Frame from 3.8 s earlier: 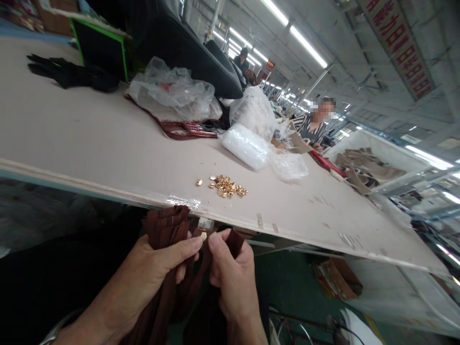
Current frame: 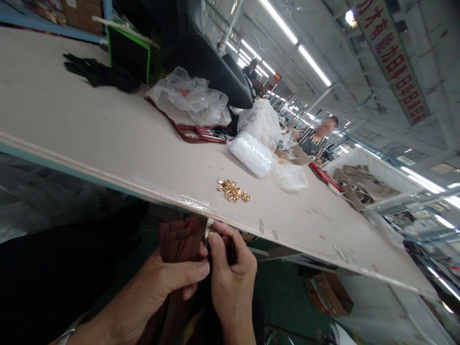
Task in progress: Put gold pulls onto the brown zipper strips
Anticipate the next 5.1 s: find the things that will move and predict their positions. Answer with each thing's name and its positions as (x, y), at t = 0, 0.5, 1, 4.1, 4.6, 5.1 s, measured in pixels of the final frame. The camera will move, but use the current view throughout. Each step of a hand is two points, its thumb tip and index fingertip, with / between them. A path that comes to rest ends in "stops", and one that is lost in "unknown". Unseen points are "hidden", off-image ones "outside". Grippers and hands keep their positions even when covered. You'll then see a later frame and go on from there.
large bundle of brown zipper strips: (178, 259) (180, 263) (170, 262) hidden hidden (172, 247)
small bundle of brown zipper strips: (229, 251) (239, 265) (231, 277) (235, 247) stops
left hand: (210, 262)/(205, 254) (212, 281)/(204, 276) (205, 251)/(196, 263) unknown
right hand: (215, 239)/(210, 229) (208, 258)/(213, 267) (210, 264)/(206, 265) (215, 245)/(217, 253) (216, 247)/(217, 255) (215, 243)/(215, 256)

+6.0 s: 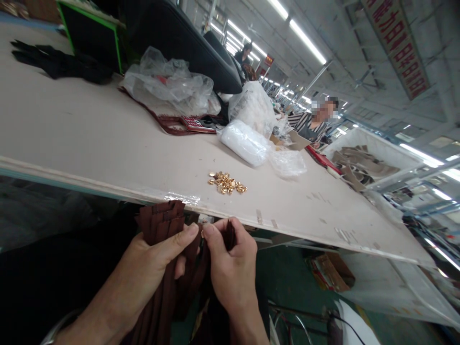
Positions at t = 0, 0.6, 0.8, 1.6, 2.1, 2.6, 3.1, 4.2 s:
large bundle of brown zipper strips: (161, 247) (174, 250) (167, 252) (152, 253) (162, 256) (161, 254) (169, 266) (166, 263)
small bundle of brown zipper strips: (229, 236) (220, 217) (248, 214) (227, 204) (224, 269) (216, 271) (225, 260) (228, 269)
gold zipper pull: hidden hidden hidden hidden (197, 251) (197, 240) (203, 233) (203, 233)
left hand: (199, 226)/(181, 262) (213, 241)/(203, 257) (207, 246)/(195, 262) (188, 235)/(187, 252) (196, 245)/(191, 261) (201, 245)/(188, 263) (203, 279)/(201, 277) (197, 253)/(182, 276)
right hand: (209, 224)/(210, 241) (204, 208)/(199, 222) (222, 205)/(234, 226) (215, 202)/(219, 213) (201, 257)/(198, 260) (208, 254)/(196, 241) (185, 263)/(195, 258) (196, 264)/(203, 267)

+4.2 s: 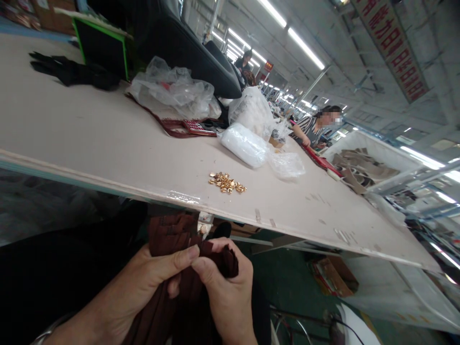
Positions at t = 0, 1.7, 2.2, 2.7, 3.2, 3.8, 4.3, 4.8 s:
large bundle of brown zipper strips: (168, 257) (165, 241) (167, 238) (171, 245) (164, 245) (169, 251) (164, 253) (164, 254)
small bundle of brown zipper strips: (226, 263) (232, 235) (228, 200) (244, 214) (231, 186) (233, 261) (230, 261) (225, 262)
brown zipper strip: (194, 280) (196, 257) (196, 253) hidden hidden hidden hidden hidden
left hand: (198, 248)/(183, 270) (200, 228)/(180, 257) (204, 219)/(181, 254) (205, 240)/(195, 254) (198, 234)/(189, 255) (201, 243)/(201, 258) (199, 246)/(194, 256) (197, 245)/(192, 258)
right hand: (197, 258)/(203, 261) (209, 227)/(211, 241) (219, 195)/(221, 206) (226, 204)/(228, 223) (220, 184)/(224, 195) (202, 251)/(203, 253) (200, 248)/(198, 254) (206, 244)/(198, 246)

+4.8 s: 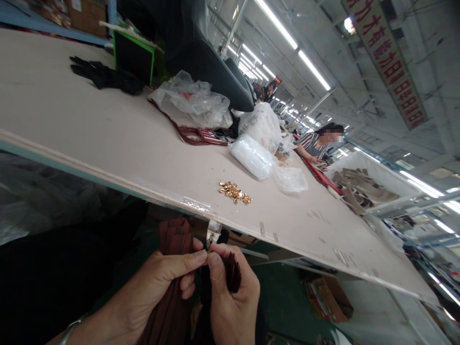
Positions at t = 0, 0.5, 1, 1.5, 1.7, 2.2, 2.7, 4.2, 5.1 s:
large bundle of brown zipper strips: (175, 259) (180, 258) (184, 264) (172, 261) (172, 261) (171, 256) (179, 247) (182, 242) (174, 249)
small bundle of brown zipper strips: (233, 273) (233, 257) (229, 270) (239, 272) (228, 287) (236, 268) (234, 251) (238, 210) (224, 185)
brown zipper strip: hidden hidden hidden (200, 286) (202, 272) (201, 282) (202, 276) (205, 262) hidden
gold zipper pull: (208, 249) (210, 237) (213, 238) (213, 238) (213, 238) (213, 238) (213, 238) (213, 237) hidden
left hand: (207, 253)/(200, 266) (214, 257)/(207, 256) (217, 284)/(215, 265) (206, 255)/(199, 250) (207, 251)/(194, 269) (204, 248)/(187, 277) (210, 244)/(198, 268) (214, 229)/(188, 265) (206, 247)/(195, 259)
right hand: (216, 253)/(207, 254) (218, 242)/(213, 235) (202, 262)/(205, 274) (214, 263)/(210, 264) (211, 272)/(203, 269) (216, 257)/(208, 268) (216, 251)/(213, 264) (231, 206)/(232, 213) (218, 185)/(220, 189)

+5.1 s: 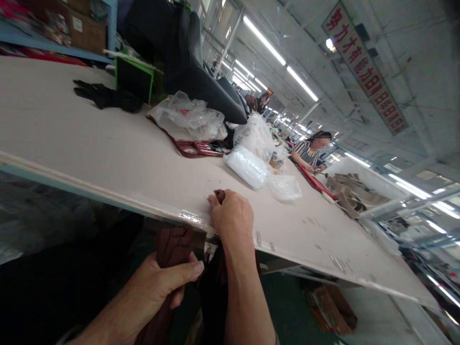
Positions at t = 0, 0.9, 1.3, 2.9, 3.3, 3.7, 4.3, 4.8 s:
large bundle of brown zipper strips: (171, 264) (173, 276) (176, 272) (172, 276) (169, 279) (173, 276) (178, 260) (182, 256)
small bundle of brown zipper strips: (220, 196) (226, 292) (223, 288) (238, 280) (232, 296) (232, 284) (233, 263) (233, 259)
brown zipper strip: hidden hidden hidden (203, 278) (200, 291) (199, 302) (199, 293) (202, 285)
gold zipper pull: hidden (205, 267) (207, 258) (210, 250) stops
left hand: (203, 260)/(193, 273) (206, 269)/(198, 276) (208, 265)/(190, 290) (209, 287)/(190, 281) (206, 268)/(196, 279) (205, 266)/(197, 281) (208, 259)/(200, 274) (212, 256)/(204, 270)
right hand: (214, 196)/(216, 201) (215, 275)/(204, 272) (214, 275)/(205, 257) (209, 276)/(206, 276) (208, 285)/(204, 288) (207, 277)/(209, 284) (214, 261)/(217, 272) (213, 257)/(212, 270)

